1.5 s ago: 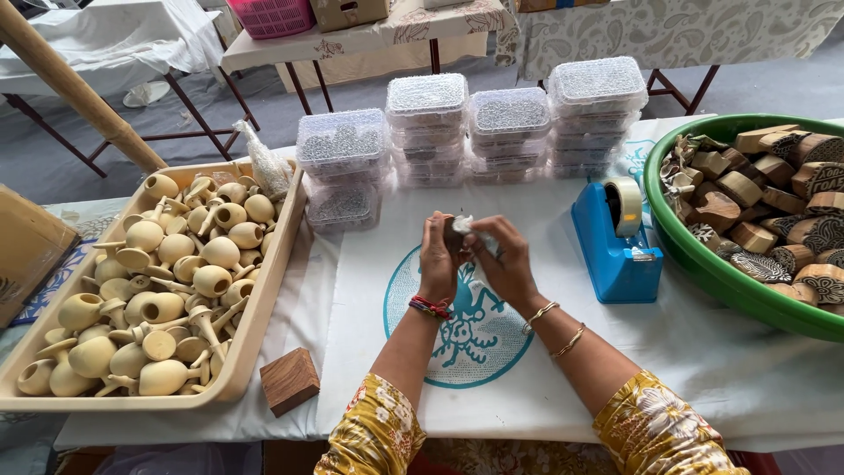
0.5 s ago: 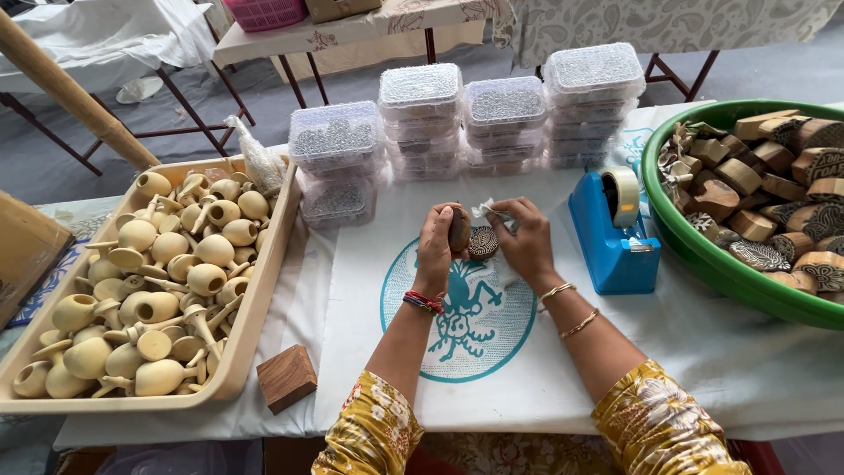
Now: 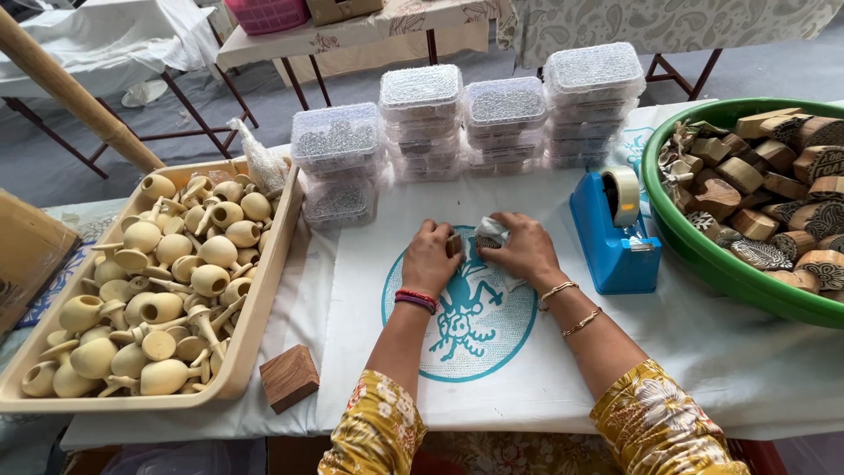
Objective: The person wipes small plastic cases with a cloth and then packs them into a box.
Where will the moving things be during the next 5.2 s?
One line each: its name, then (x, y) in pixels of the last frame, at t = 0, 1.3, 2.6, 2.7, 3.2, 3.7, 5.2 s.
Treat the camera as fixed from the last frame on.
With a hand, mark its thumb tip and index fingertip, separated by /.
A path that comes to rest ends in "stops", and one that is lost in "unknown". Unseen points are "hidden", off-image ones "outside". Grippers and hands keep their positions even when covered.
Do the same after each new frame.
small white cloth: (491, 228) (490, 228) (454, 238) (453, 240) (462, 244) stops
carved wooden printing block: (454, 244) (448, 261) hidden hidden hidden hidden hidden
round carved wooden printing block: (487, 243) (485, 244) (449, 228) (452, 228) (448, 230) (448, 230) (448, 238)
left hand: (461, 256)/(450, 230) outside/(648, 472) (423, 215)/(459, 219) (425, 219)/(462, 221) (424, 221)/(459, 222) stops
right hand: (477, 253)/(490, 217) (476, 255)/(487, 221) (457, 246)/(449, 230) (456, 245)/(448, 233) stops

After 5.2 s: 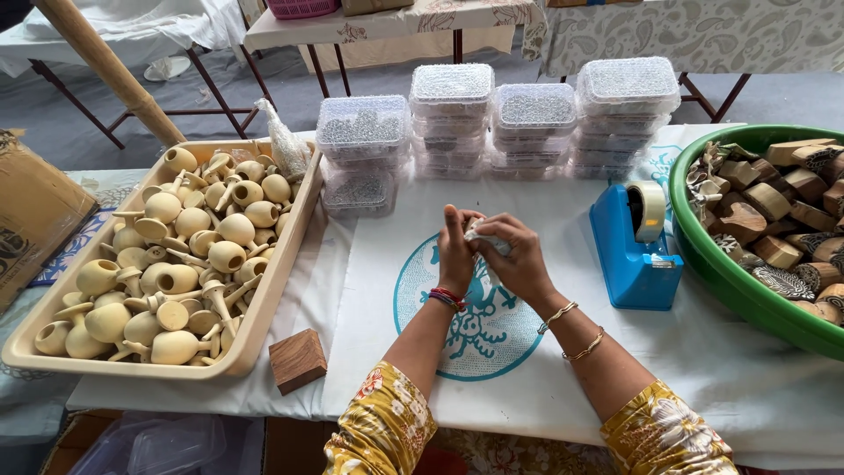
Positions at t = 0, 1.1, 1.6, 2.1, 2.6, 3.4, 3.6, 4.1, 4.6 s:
small white cloth: (484, 236) (503, 255) (505, 251) (517, 257) (512, 234) (495, 225) (512, 221) stops
round carved wooden printing block: (471, 231) (484, 236) (486, 233) (500, 229) (494, 232) (483, 235) (493, 237) stops
left hand: (444, 211)/(483, 223) (458, 210)/(483, 224) (467, 211)/(480, 218) (519, 246)/(502, 199) (504, 238)/(500, 206) (500, 236)/(502, 224) (505, 241)/(505, 228) (507, 237)/(504, 217) (507, 234)/(501, 216)
right hand: (477, 243)/(474, 231) (493, 227)/(490, 218) (496, 226)/(492, 220) (518, 208)/(511, 204) (504, 220)/(504, 210) (490, 239)/(486, 231) (499, 227)/(497, 212) stops

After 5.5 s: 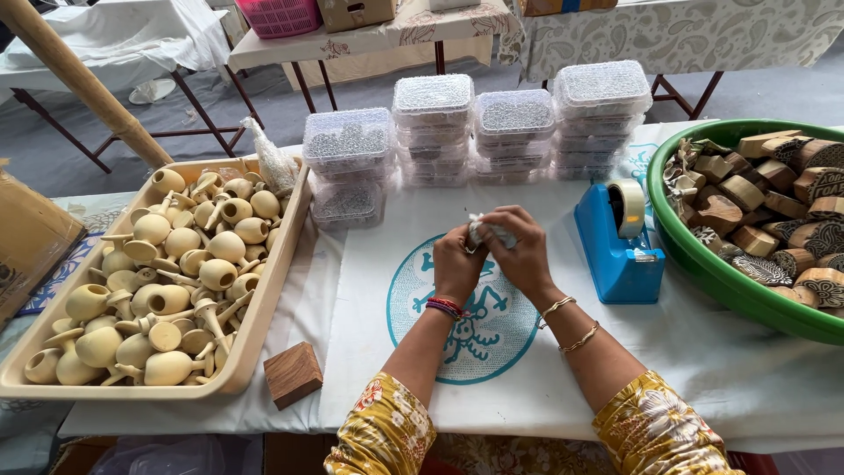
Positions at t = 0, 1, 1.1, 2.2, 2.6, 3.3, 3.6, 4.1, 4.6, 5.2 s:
small white cloth: (485, 231) (477, 230) (482, 227) (489, 241) (503, 241) (494, 232) (485, 228) (480, 226) (479, 224) (499, 238)
left hand: (489, 236)/(482, 233) (483, 235)/(480, 234) (485, 238)/(480, 228) (483, 241)/(455, 193) (489, 245)/(463, 194) (487, 240)/(477, 203) (488, 240)/(487, 229) (487, 240)/(487, 229) (489, 240)/(485, 225) (493, 237)/(486, 217)
right hand: (481, 231)/(481, 221) (476, 232)/(473, 222) (482, 227)/(478, 220) (481, 235)/(477, 225) (499, 217)/(493, 216) (492, 223)/(483, 219) (483, 228)/(479, 213) (483, 229)/(476, 215) (489, 227)/(481, 213) (498, 220)/(490, 207)

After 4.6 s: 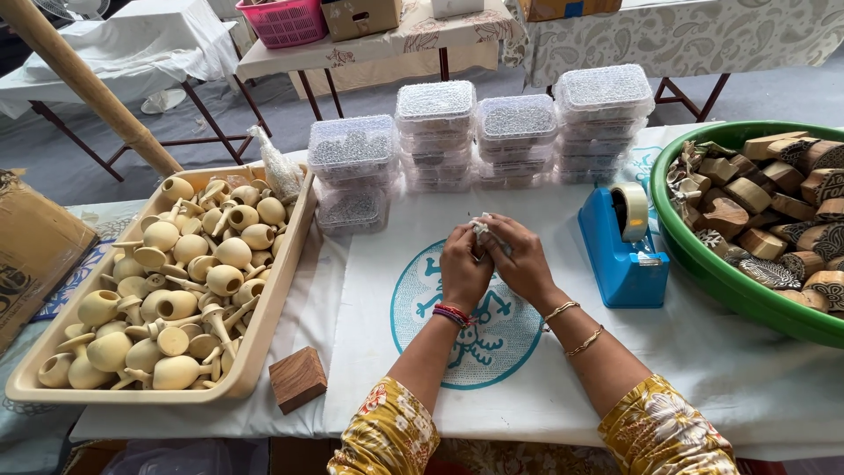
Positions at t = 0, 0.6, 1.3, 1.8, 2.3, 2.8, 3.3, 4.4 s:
small white cloth: (481, 228) (501, 242) (499, 232) (498, 234) (485, 235) (486, 235) (494, 234) (498, 245)
left hand: (491, 244)/(487, 229) (495, 241)/(488, 221) (489, 239)/(483, 220) (490, 238)/(484, 224) (459, 223)/(475, 215) (454, 223)/(480, 215) (451, 226)/(475, 218) (445, 222)/(468, 215)
right hand: (491, 231)/(483, 218) (500, 224)/(492, 211) (492, 233)/(494, 225) (489, 234)/(491, 225) (481, 239)/(480, 228) (480, 241)/(478, 228) (484, 240)/(485, 228) (481, 248)/(482, 234)

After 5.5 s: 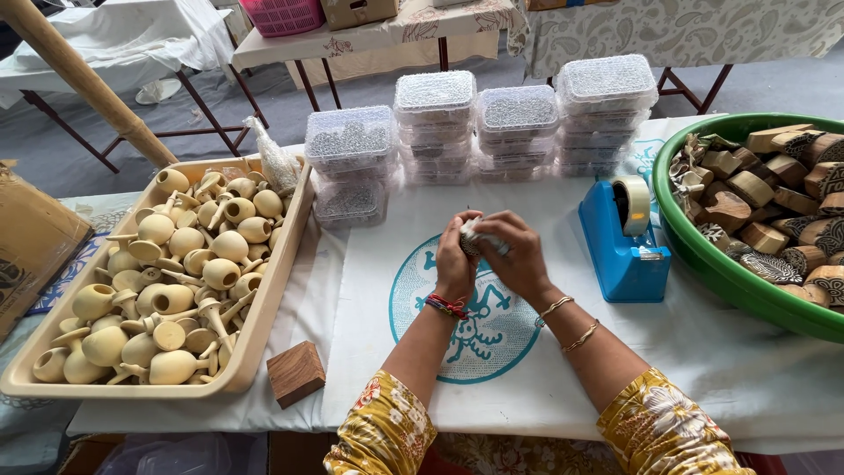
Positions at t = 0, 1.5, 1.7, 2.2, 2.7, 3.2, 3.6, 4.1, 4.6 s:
small white cloth: (480, 236) (485, 233) (465, 245) (493, 221) (487, 222) (462, 246) (484, 227) (467, 244) (484, 229)
left hand: (452, 219)/(475, 213) (438, 217)/(481, 216) (422, 214)/(468, 213) (448, 215)/(477, 216) (453, 217)/(479, 218) (431, 215)/(456, 211) (453, 219)/(479, 218) (443, 217)/(470, 213) (431, 214)/(456, 208)
right hand: (475, 243)/(473, 228) (478, 235)/(475, 223) (467, 253)/(462, 238) (487, 233)/(487, 220) (486, 232)/(484, 219) (462, 254)/(460, 240) (480, 233)/(481, 220) (463, 250)/(462, 235) (479, 236)/(482, 224)

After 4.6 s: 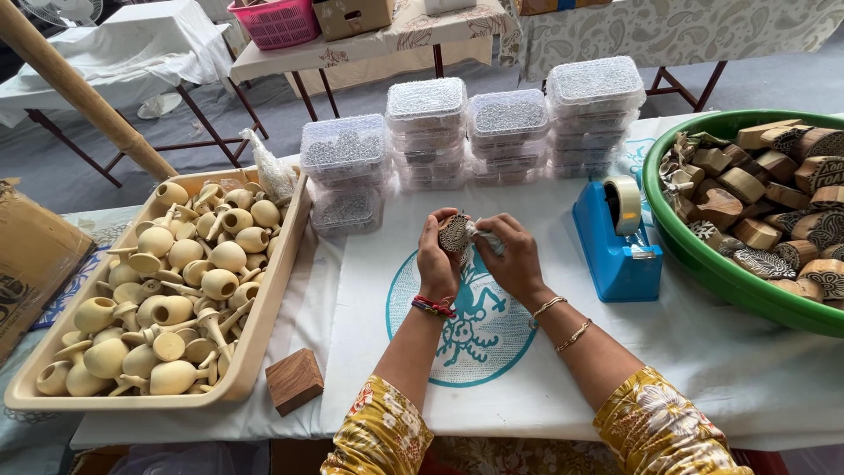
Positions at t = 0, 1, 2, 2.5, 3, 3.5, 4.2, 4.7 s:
small white cloth: (480, 231) (477, 242) (486, 229) (498, 220) (493, 218) (517, 210) (556, 244) (556, 244)
round carved wooden printing block: (454, 234) (455, 233) (453, 226) (465, 223) (473, 234) (491, 260) (481, 260) (483, 261)
left hand: (427, 217)/(451, 211) (428, 218)/(452, 211) (446, 219)/(445, 207) (464, 217)/(464, 201) (479, 228)/(476, 216) (499, 255)/(489, 242) (456, 235)/(446, 245) (470, 282)/(458, 243)
right hand: (475, 238)/(477, 226) (469, 251)/(468, 236) (480, 235)/(482, 224) (492, 222)/(496, 215) (488, 221)/(492, 214) (512, 208)/(516, 202) (479, 278)/(484, 242) (487, 288)/(481, 241)

